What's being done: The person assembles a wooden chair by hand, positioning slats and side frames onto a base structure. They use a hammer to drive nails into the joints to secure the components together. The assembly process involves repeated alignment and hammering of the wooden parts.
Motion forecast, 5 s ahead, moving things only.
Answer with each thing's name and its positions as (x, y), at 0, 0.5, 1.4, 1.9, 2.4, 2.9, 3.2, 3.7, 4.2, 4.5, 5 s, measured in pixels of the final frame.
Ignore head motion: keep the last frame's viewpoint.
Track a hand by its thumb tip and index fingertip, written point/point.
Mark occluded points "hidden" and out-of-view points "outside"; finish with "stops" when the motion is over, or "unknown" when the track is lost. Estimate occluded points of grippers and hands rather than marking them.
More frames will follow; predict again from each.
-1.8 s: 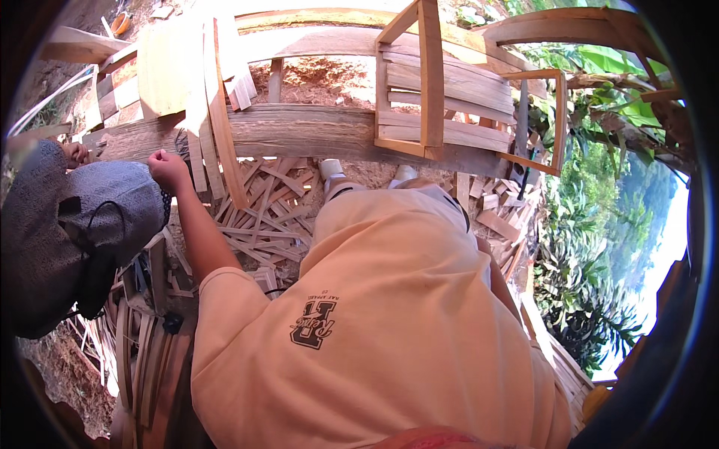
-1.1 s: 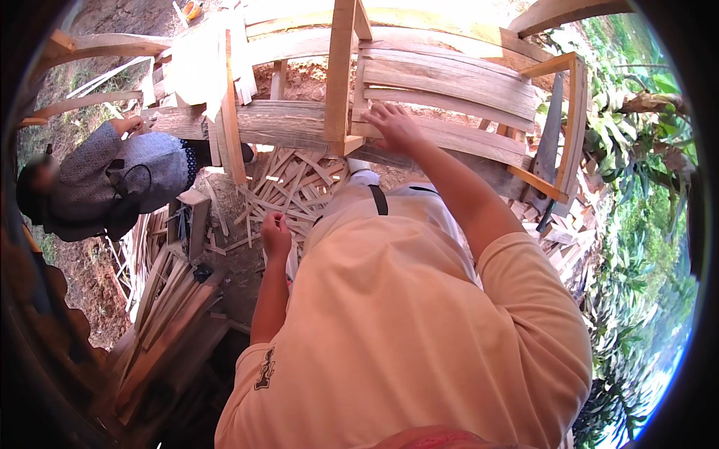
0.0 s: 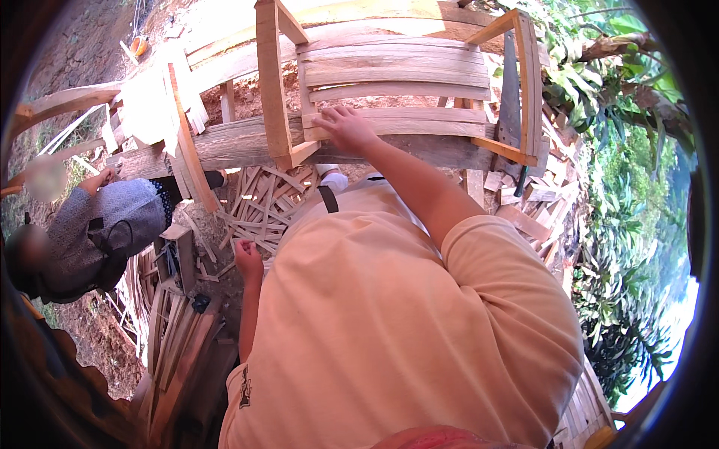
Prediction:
claw hammer with green and black handle: (524, 173) (524, 173) (524, 173) hidden hidden hidden hidden hidden hidden (525, 149) (558, 150)
left hand: (252, 243)/(248, 242) (265, 218)/(267, 214) (269, 193)/(266, 195) (288, 126)/(291, 130) (297, 120)/(299, 125) (297, 122)/(296, 127) (298, 121)/(300, 125) (297, 138)/(302, 139) (264, 146)/(266, 144) (250, 171)/(255, 173) (260, 155)/(265, 159)
right hand: (331, 137)/(316, 121) (430, 168)/(432, 155) (487, 117)/(491, 112) (488, 112)/(487, 112) (481, 113)/(483, 114) (481, 113)/(483, 115) (482, 113)/(484, 113) (484, 113)/(484, 114) (519, 125)/(520, 126) (519, 176)/(527, 174) (549, 172)/(550, 172)

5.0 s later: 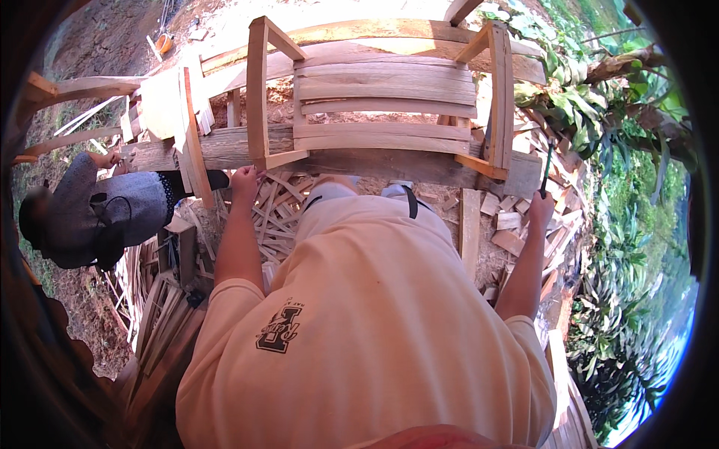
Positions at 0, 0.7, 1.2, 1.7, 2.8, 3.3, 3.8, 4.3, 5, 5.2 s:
claw hammer with green and black handle: (547, 168) (427, 132) (397, 158) (370, 143) (380, 144) stops
wide pale wooden slat: (383, 71) (383, 71) (383, 71) (383, 71) (371, 83) (372, 84) (375, 83) (372, 78) stops
left hand: (254, 164)/(259, 168) (282, 106)/(284, 111) (279, 87)/(284, 90) (255, 108)/(256, 109) (294, 85)/(292, 88) (286, 88)/(285, 95) (283, 84)/(285, 91) (291, 70)/(289, 79) (286, 77)/(288, 84) (285, 77)/(287, 84)
right hand: (538, 191)/(540, 192) (427, 169)/(427, 181) (412, 186)/(420, 186) (390, 157)/(397, 149) (456, 88)/(477, 94) (445, 85)/(467, 92) (445, 83)/(465, 89) (458, 72)/(467, 76) stops

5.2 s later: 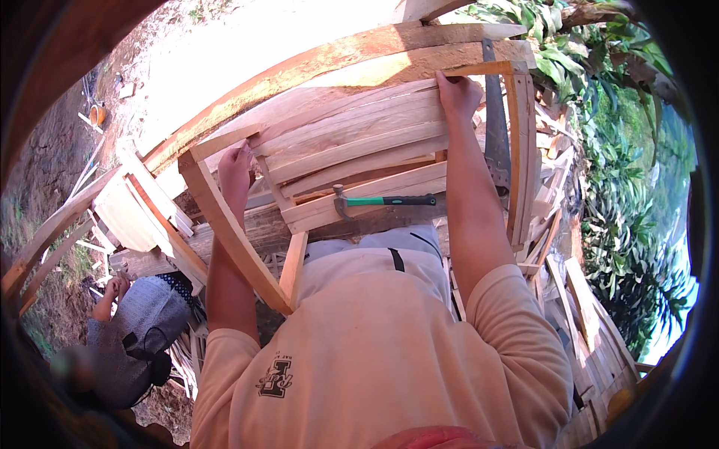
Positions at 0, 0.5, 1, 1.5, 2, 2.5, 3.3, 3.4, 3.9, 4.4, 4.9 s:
left hand: (246, 145)/(251, 150) (246, 146)/(251, 151) (246, 146)/(251, 152) (227, 146)/(230, 146) (229, 126)/(244, 129) (230, 128)/(240, 131) (226, 140)/(235, 140) (229, 146)/(239, 146) (228, 147)/(238, 148) (223, 146)/(229, 144) (211, 130)/(222, 125)

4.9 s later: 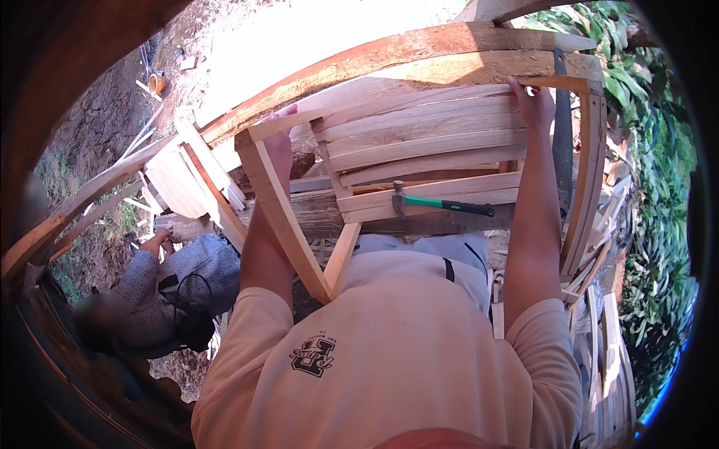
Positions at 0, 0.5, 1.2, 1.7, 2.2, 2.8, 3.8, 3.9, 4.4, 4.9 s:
claw hammer with green and black handle: (440, 204) (440, 204) (440, 204) (440, 204) (440, 204) (440, 204) (440, 204) (440, 204) (441, 194) (431, 218)
thin pale wooden slat: (412, 100) (404, 102) (398, 100) (397, 102) (406, 105) stops
left hand: (273, 112)/(285, 108) (316, 88)/(324, 98) (297, 91)/(308, 93) (305, 131)/(312, 130) (293, 137)/(303, 136) (297, 146)/(306, 144) (297, 148)/(306, 144) (294, 158)/(301, 158) (318, 191)/(320, 191) (348, 184)/(347, 183)
right hand: (509, 81)/(523, 81) (517, 78)/(533, 74) (517, 81)/(532, 77) (515, 91)/(531, 89) (510, 90)/(533, 92) (511, 102)/(528, 104) (509, 108)/(534, 99) (487, 141)/(502, 123) (465, 197)/(460, 186) (456, 222)/(459, 211)

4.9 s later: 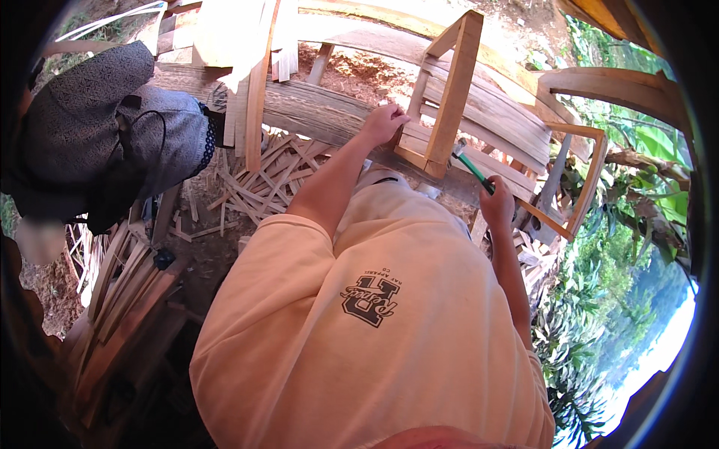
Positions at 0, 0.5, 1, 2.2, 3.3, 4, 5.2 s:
claw hammer with green and black handle: (477, 173) (466, 170) (463, 162) (444, 159) (443, 158) (434, 155) (457, 153)
right hand: (484, 189)/(490, 182) (468, 182)/(473, 175) (466, 180)/(468, 174) (445, 176)/(443, 175) (444, 178)/(444, 175) (444, 169)/(442, 161) (461, 173)/(460, 169)

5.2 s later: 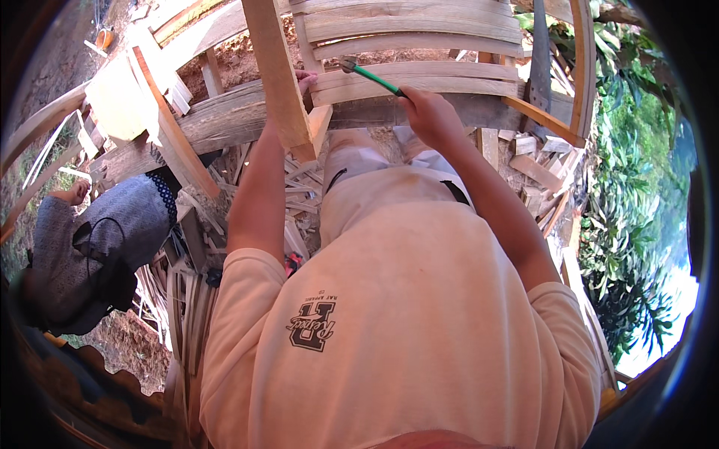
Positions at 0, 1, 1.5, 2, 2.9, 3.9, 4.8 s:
claw hammer with green and black handle: (382, 83) (384, 90) (385, 88) (385, 91) (349, 77) (337, 74) (359, 81)
right hand: (404, 101)/(403, 94) (405, 105)/(402, 99) (405, 105)/(404, 99) (404, 112)/(404, 105) (374, 101)/(378, 97) (368, 103)/(373, 101) (378, 100)/(382, 94)

